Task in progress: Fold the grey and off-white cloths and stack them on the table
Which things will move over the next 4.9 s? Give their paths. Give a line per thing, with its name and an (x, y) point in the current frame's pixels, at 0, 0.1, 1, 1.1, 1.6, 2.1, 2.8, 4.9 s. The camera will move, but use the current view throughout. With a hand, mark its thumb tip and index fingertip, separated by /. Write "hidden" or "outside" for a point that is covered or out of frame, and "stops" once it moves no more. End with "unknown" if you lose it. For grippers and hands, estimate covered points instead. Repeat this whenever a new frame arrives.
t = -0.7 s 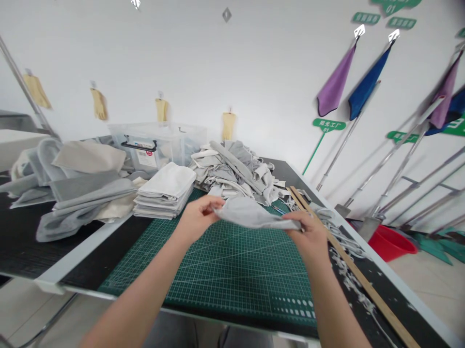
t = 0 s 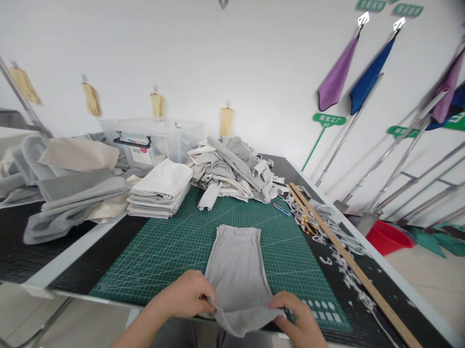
small grey cloth: (238, 277) (238, 279) (232, 253) (233, 255) (234, 254) (222, 268) (223, 261) (171, 129)
left hand: (212, 309)/(220, 307) (215, 305)/(218, 305) (218, 233)/(214, 222) (216, 232)/(214, 222) (214, 240)/(214, 242) (204, 284)/(193, 296) (219, 306)/(230, 290) (158, 131)/(158, 129)
right hand: (276, 313)/(270, 312) (276, 307)/(271, 310) (256, 260)/(255, 246) (256, 260)/(256, 245) (221, 310)/(220, 280) (249, 289)/(241, 287) (236, 305)/(231, 306) unknown

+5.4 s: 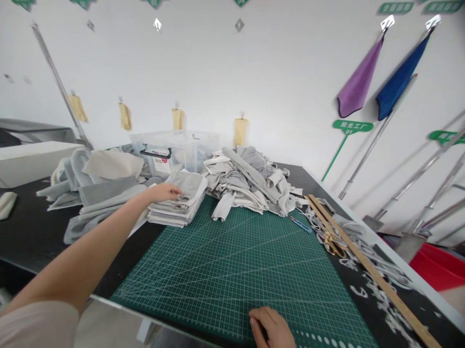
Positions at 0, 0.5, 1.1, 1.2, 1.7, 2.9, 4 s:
long off-white cloth: hidden hidden hidden hidden (250, 202) (251, 204) (255, 214)
left hand: (177, 197)/(182, 194) (226, 222)/(229, 224) (219, 212)/(223, 212) (223, 213)/(227, 213) (252, 221)/(256, 221) (248, 211)/(250, 211) (254, 216)/(250, 221)

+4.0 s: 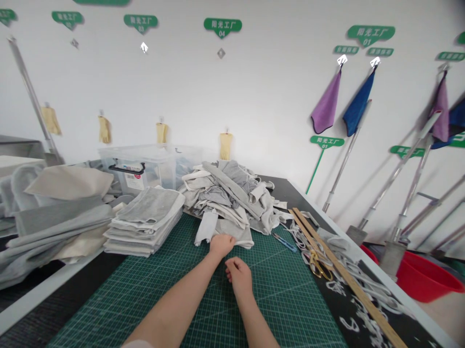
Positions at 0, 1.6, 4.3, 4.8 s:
long off-white cloth: (234, 234) (210, 298) (229, 259) (233, 261)
left hand: (233, 237)/(229, 243) (220, 269)/(224, 263) (178, 237)/(177, 232) (193, 219)/(192, 224)

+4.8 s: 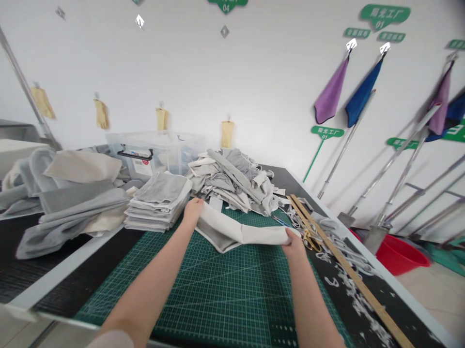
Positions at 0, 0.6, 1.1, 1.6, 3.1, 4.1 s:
long off-white cloth: (240, 234) (265, 258) (253, 267) (231, 283) (236, 272) (237, 275)
left hand: (204, 200)/(204, 204) (226, 212)/(226, 207) (241, 300)/(250, 285) (198, 285)/(210, 273) unknown
right hand: (287, 227)/(291, 225) (288, 299)/(285, 294) (252, 325)/(247, 320) (273, 325)/(265, 300) (272, 230)/(270, 221) (270, 233)/(273, 235)

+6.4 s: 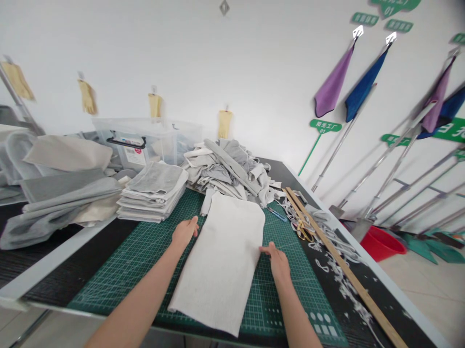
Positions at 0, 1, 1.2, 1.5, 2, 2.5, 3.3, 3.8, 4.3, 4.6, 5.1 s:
long off-white cloth: (224, 258) (225, 262) (225, 263) (230, 267) (230, 271) (229, 271) (232, 275) (232, 273) (231, 275) (232, 278) (234, 280)
left hand: (195, 220)/(197, 232) (211, 229)/(215, 229) (208, 229)/(212, 227) (206, 225)/(211, 227) (206, 231)/(205, 225) (203, 233)/(201, 226) (200, 236)/(203, 226) (201, 233)/(200, 232) (203, 267)/(196, 274) (205, 268)/(208, 265) (197, 283)/(196, 278)
right hand: (271, 247)/(262, 250) (252, 249)/(254, 240) (255, 247)/(254, 241) (260, 245)/(256, 244) (264, 248)/(264, 244) (265, 251)/(274, 243) (273, 255)/(280, 245) (277, 253)/(276, 254) (256, 297)/(259, 287) (264, 290)/(260, 288) (272, 305)/(271, 282)

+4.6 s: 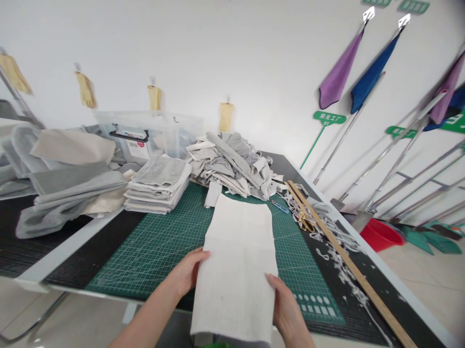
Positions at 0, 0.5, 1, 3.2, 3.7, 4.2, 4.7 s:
long off-white cloth: (237, 264) (239, 265) (238, 268) (240, 256) (242, 262) (244, 268) (241, 247)
left hand: (212, 255)/(215, 252) (205, 268)/(203, 264) (198, 267)/(196, 259) (181, 290)/(187, 290) unknown
right hand: (268, 274)/(264, 272) (276, 287)/(274, 268) (281, 297)/(284, 275) unknown

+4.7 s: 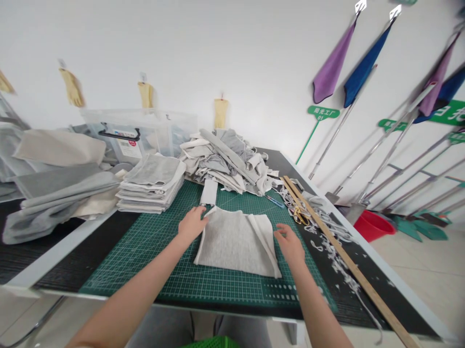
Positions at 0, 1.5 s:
left hand: (207, 216)/(207, 210) (200, 258)/(214, 253)
right hand: (279, 231)/(277, 225) (281, 262)/(272, 255)

